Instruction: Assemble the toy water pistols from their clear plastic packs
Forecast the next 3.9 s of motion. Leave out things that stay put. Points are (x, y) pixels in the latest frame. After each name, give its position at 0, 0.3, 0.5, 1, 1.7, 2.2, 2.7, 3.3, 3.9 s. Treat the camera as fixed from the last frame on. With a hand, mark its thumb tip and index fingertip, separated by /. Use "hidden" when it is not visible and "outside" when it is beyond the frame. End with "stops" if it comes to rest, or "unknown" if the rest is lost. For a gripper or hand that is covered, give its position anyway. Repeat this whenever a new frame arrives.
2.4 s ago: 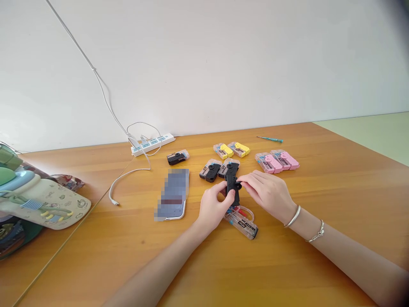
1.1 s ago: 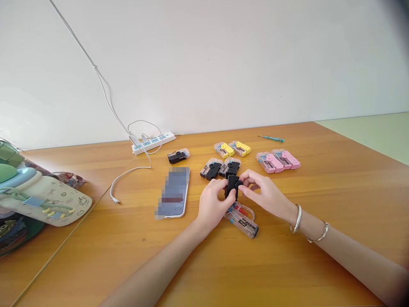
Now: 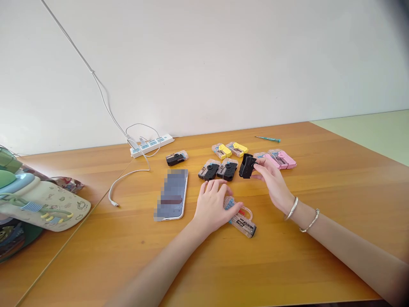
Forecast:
black pistol grip: (247, 166) (248, 175) (247, 177) (246, 178) (249, 177) (252, 172) (243, 180) (238, 190) (239, 193)
clear water pistol body: (241, 218) (240, 217) (240, 210) (250, 221) (246, 217) (235, 200) (223, 186) (221, 190) (225, 198)
left hand: (241, 202)/(233, 195) (238, 201)/(232, 198) (235, 194)/(231, 193) (250, 225)/(246, 209) (245, 208)/(246, 199) (235, 192)/(232, 178) (221, 178)/(220, 170) (219, 179)/(222, 173) (223, 184)/(227, 179)
right hand: (253, 164)/(253, 166) (250, 166)/(252, 167) (248, 167)/(248, 168) (246, 168)/(242, 171) (243, 173)/(246, 168) (244, 172)/(248, 170) (240, 179)/(234, 171) (231, 193)/(230, 184) (231, 197)/(229, 189)

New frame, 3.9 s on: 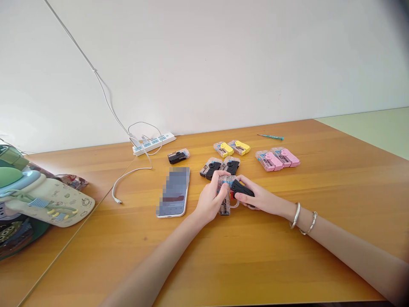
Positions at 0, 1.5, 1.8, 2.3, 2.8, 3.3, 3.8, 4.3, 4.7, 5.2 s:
black pistol grip: (242, 190) (236, 197) (235, 192) (253, 171) (253, 172) (254, 164) stops
clear water pistol body: (227, 195) (228, 192) (226, 189) (244, 169) (246, 169) (246, 162) stops
black pistol grip: (233, 167) (233, 167) (233, 167) (233, 167) (233, 179) (241, 192) (239, 193) (242, 183) (241, 186) (242, 179)
clear water pistol body: (226, 164) (226, 164) (226, 164) (226, 164) (226, 173) (232, 191) (229, 188) (226, 193) (226, 196) (227, 192)
left hand: (225, 182)/(229, 176) (220, 182)/(224, 177) (219, 177)/(220, 176) (224, 183)/(228, 175) (231, 191)/(235, 181) (235, 188)/(232, 179) (230, 182)/(226, 167) (226, 180)/(230, 175) (230, 184)/(231, 177) (224, 176)/(228, 172)
right hand: (233, 194)/(231, 187) (233, 192)/(226, 187) (226, 209)/(227, 175) (242, 182)/(245, 159) (245, 178)/(246, 161) (234, 206)/(232, 179) (230, 208)/(232, 180) (247, 189)/(232, 175) (245, 187)/(233, 177) (247, 180)/(238, 166)

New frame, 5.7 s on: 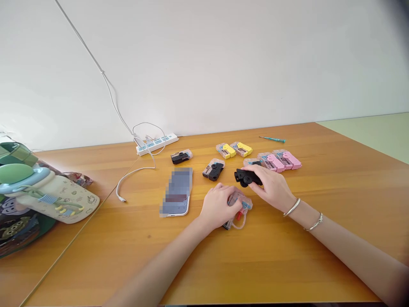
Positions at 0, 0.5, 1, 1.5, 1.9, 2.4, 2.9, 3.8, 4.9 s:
black pistol grip: (247, 177) (243, 185) (240, 184) (234, 178) (236, 184) (235, 182) (233, 178) (233, 189) (230, 189)
clear water pistol body: (238, 210) (234, 221) stops
left hand: (238, 198)/(241, 195) (224, 182)/(233, 179) (239, 188)/(236, 196) (235, 185)/(241, 187) (234, 187)/(230, 203) (230, 185)/(233, 197) (233, 186)/(237, 192) (232, 186)/(239, 189) (227, 183)/(238, 192)
right hand: (251, 180)/(243, 171) (245, 188)/(243, 179) (249, 183)/(253, 187) (242, 187)/(241, 184) (242, 190)/(245, 193) (246, 182)/(244, 187) (244, 183)/(239, 184) (241, 187)/(237, 183) (247, 181)/(242, 183)

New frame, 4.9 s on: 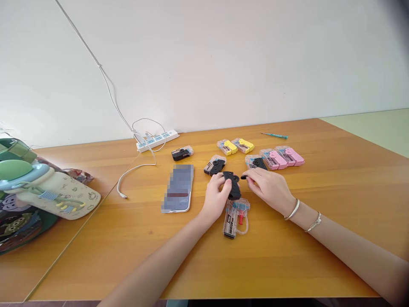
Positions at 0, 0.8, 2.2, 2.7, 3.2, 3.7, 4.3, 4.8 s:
black pistol grip: (233, 185) (233, 185) (237, 171) (234, 169) (234, 169) (233, 170) (234, 170) (236, 172)
small black pin: (243, 177) (243, 183) (243, 182) (243, 182) (251, 184) (260, 186) (245, 179) (241, 179)
left hand: (229, 179)/(239, 188) (231, 181)/(241, 185) (232, 180)/(238, 172) (229, 175)/(236, 174) (228, 176)/(235, 177) (225, 176)/(231, 179) (229, 176)/(234, 178) (237, 182)/(240, 181)
right hand: (248, 177)/(243, 179) (240, 185)/(239, 185) (245, 178)/(243, 176) (246, 178)/(241, 174) (243, 182)/(243, 182) (262, 182)/(254, 182) (246, 179)/(248, 179) (242, 178)/(245, 177)

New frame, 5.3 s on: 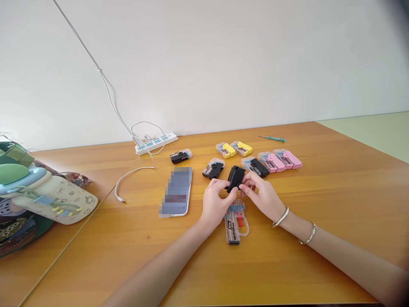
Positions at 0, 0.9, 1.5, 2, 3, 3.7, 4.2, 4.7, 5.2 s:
black pistol grip: (235, 179) (253, 171) (249, 168) (251, 168) (242, 198) (242, 200) (246, 191) (241, 184) (242, 185)
clear water pistol body: (235, 222) (236, 224) (236, 207) (224, 195) (224, 198) (226, 203) (237, 195) (234, 190) (233, 183)
left hand: (235, 188)/(236, 191) (250, 217)/(254, 202) (246, 200)/(243, 189) (232, 186)/(221, 177) (226, 182)/(225, 182) (229, 185)/(227, 185) (229, 185)/(231, 180) (227, 182)/(226, 177) (226, 188)/(227, 174)
right hand: (239, 184)/(243, 186) (257, 170)/(255, 178) (250, 175)/(248, 168) (250, 173)/(252, 170) (240, 202)/(236, 197) (240, 202)/(235, 197) (244, 191)/(240, 188) (240, 208)/(231, 184) (241, 201)/(236, 181)

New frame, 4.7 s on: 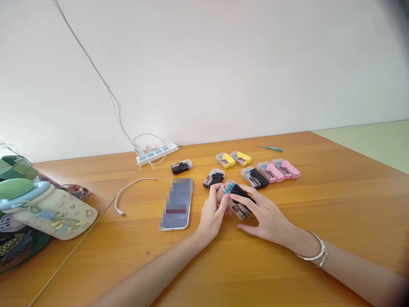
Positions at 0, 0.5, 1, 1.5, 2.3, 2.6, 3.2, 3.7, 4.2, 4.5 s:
black pistol grip: (242, 195) (243, 197) (243, 196) (241, 183) (238, 177) stops
clear water pistol body: (235, 202) (234, 195) (233, 194) (234, 183) (229, 177) stops
black and clear folding water pistol: (214, 178) (213, 178) (213, 190) (216, 199) (236, 208) (239, 210) (238, 215) (240, 215) (245, 208) (246, 208)
left hand: (228, 193)/(227, 188) (227, 199)/(227, 185) (220, 204)/(217, 181) (225, 216)/(217, 188) (244, 227)/(238, 190) (243, 234)/(243, 197) (240, 214)/(238, 194) (236, 204)/(237, 201) (235, 201)/(234, 195) (240, 207)/(236, 194)
right hand: (241, 220)/(232, 195) (242, 213)/(237, 192) (242, 209)/(239, 193) (245, 207)/(239, 201) (242, 215)/(243, 198) (255, 193)/(249, 189) (252, 211)/(242, 204) (253, 208)/(243, 202) (257, 199)/(249, 191) (255, 198)/(246, 190)

